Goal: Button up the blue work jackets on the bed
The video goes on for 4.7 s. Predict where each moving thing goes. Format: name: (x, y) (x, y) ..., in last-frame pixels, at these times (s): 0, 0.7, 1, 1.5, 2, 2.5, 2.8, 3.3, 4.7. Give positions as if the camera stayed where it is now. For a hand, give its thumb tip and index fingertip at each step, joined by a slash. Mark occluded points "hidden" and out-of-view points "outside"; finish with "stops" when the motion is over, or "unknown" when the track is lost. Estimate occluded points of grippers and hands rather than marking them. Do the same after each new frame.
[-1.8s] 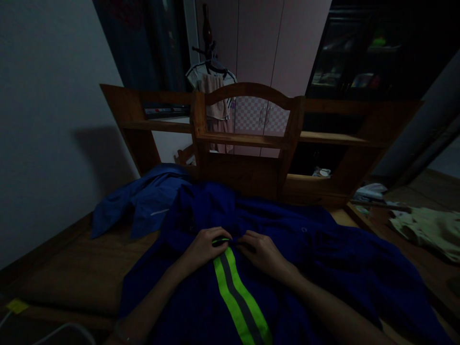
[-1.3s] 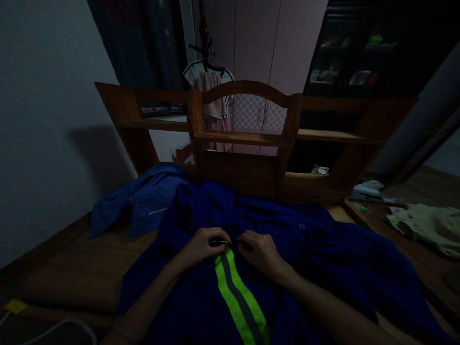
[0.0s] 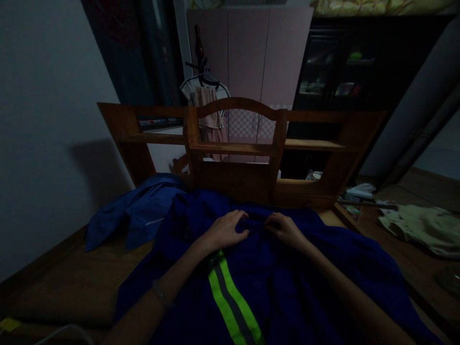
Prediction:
dark blue work jacket with reflective stripe: (257, 273) (256, 261) (259, 263) (259, 263) (259, 263) (259, 264) (259, 264) (255, 260) (254, 272)
left hand: (244, 230)/(247, 218) (256, 226)/(262, 226) (257, 229)/(260, 230) (257, 229)/(262, 225) (259, 231)/(262, 228) (259, 228)/(264, 224) (257, 226)/(262, 223) (237, 212)/(244, 215) (258, 240)/(270, 240)
right hand: (269, 226)/(266, 226) (268, 224)/(265, 224) (267, 228)/(263, 229) (267, 227)/(264, 226) (268, 227)/(263, 226) (267, 227)/(265, 226) (268, 229)/(264, 226) (300, 238)/(298, 214) (326, 245)/(313, 227)

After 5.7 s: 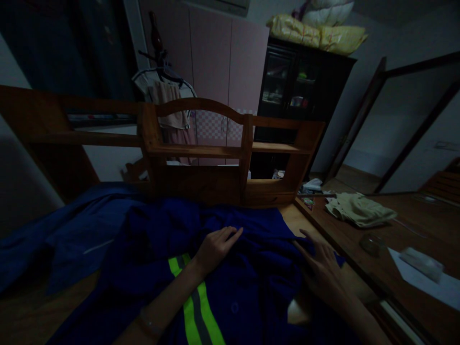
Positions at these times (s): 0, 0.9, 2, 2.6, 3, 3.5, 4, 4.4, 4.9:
dark blue work jacket with reflective stripe: (229, 278) (227, 271) stops
left hand: (232, 239)/(244, 230) (226, 228)/(231, 219) (230, 230)/(233, 228) (228, 228)/(230, 222) (227, 229)/(229, 224) (225, 226)/(228, 224) (233, 229)/(232, 229) (228, 223)/(228, 227) (212, 216)/(214, 215)
right hand: (305, 264)/(294, 243) (261, 208)/(257, 205) (239, 227)/(232, 221) (237, 234)/(229, 219) (237, 236)/(229, 221) (235, 236)/(229, 223) (238, 230)/(233, 230) (237, 231)/(233, 231) (237, 240)/(235, 241)

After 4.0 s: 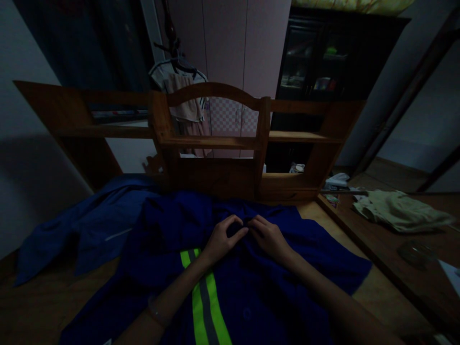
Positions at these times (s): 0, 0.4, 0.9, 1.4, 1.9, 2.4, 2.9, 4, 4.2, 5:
left hand: (246, 229)/(245, 228) (240, 221)/(241, 225) (223, 212)/(225, 211) (237, 221)/(235, 223) (247, 229)/(250, 220) (246, 232)/(248, 223) (242, 230)/(245, 225) (241, 233)/(244, 223) (241, 232)/(244, 222) (242, 233)/(246, 229)
right hand: (251, 229)/(246, 228) (250, 230)/(246, 229) (250, 241)/(247, 241) (270, 213)/(272, 218) (256, 228)/(252, 209) (255, 228)/(252, 208) (252, 233)/(248, 213) (250, 234)/(245, 217) (252, 227)/(248, 220) (252, 229)/(248, 227)

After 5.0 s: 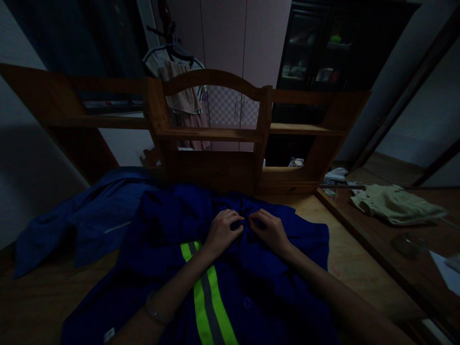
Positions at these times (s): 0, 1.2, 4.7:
dark blue work jacket with reflective stripe: (236, 264) (236, 263) (76, 256)
left hand: (242, 225)/(246, 222) (238, 214)/(241, 215) (56, 224)/(69, 207)
right hand: (252, 222)/(249, 220) (251, 222)/(244, 217) (261, 210)/(260, 215)

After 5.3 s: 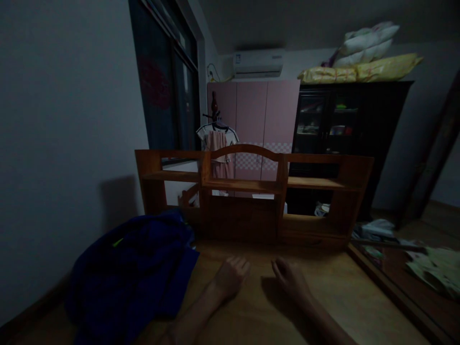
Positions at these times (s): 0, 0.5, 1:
right hand: (274, 263)/(276, 273) (258, 287)/(256, 289) (253, 290)/(252, 292)

